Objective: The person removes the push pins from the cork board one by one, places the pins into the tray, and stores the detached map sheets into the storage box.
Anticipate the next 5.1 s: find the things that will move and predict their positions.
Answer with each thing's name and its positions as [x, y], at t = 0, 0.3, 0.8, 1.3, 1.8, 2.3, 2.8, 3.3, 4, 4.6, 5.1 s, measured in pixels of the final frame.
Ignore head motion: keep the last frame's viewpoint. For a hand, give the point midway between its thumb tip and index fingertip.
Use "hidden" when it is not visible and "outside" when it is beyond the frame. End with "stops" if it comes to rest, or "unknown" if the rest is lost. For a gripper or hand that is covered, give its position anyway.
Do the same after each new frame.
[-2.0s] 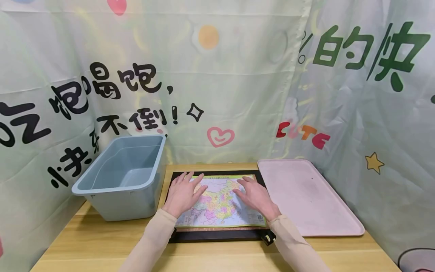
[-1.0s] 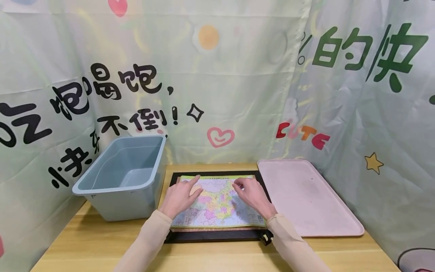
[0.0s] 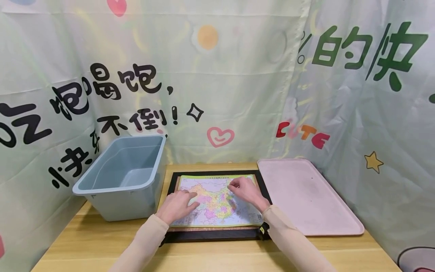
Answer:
left hand: [201, 201] [200, 207] [202, 217] [201, 220] unknown
right hand: [231, 189] [231, 188] [228, 186] [226, 184] [225, 181] stops

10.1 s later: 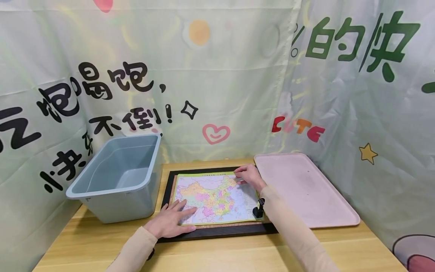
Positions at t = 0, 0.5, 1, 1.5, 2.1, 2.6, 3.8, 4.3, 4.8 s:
right hand: [238, 174] [246, 173] [259, 170] [269, 171] [276, 176] [280, 178] [273, 175] [260, 181] [255, 185]

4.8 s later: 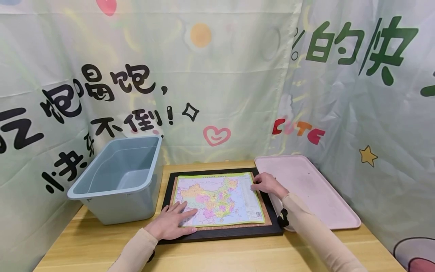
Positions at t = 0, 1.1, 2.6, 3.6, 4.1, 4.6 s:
colorful map sheet with green border: [216, 199] [216, 198] [216, 170] [214, 158] [211, 152] [202, 148]
left hand: [200, 220] [199, 220] [181, 193] [178, 191] [187, 203] [192, 218]
right hand: [256, 187] [255, 184] [258, 165] [257, 151] [256, 146] [247, 145]

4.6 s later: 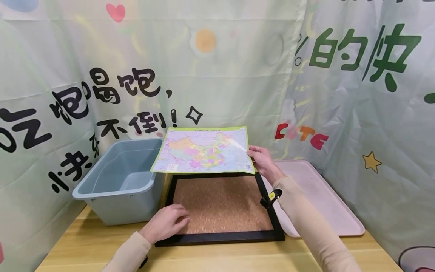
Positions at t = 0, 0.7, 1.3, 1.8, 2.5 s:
colorful map sheet with green border: [205, 151] [185, 153] [176, 153] [166, 154] [159, 157]
left hand: [193, 221] [198, 229] stops
right hand: [250, 149] [229, 145] [218, 139] [205, 134] [196, 135]

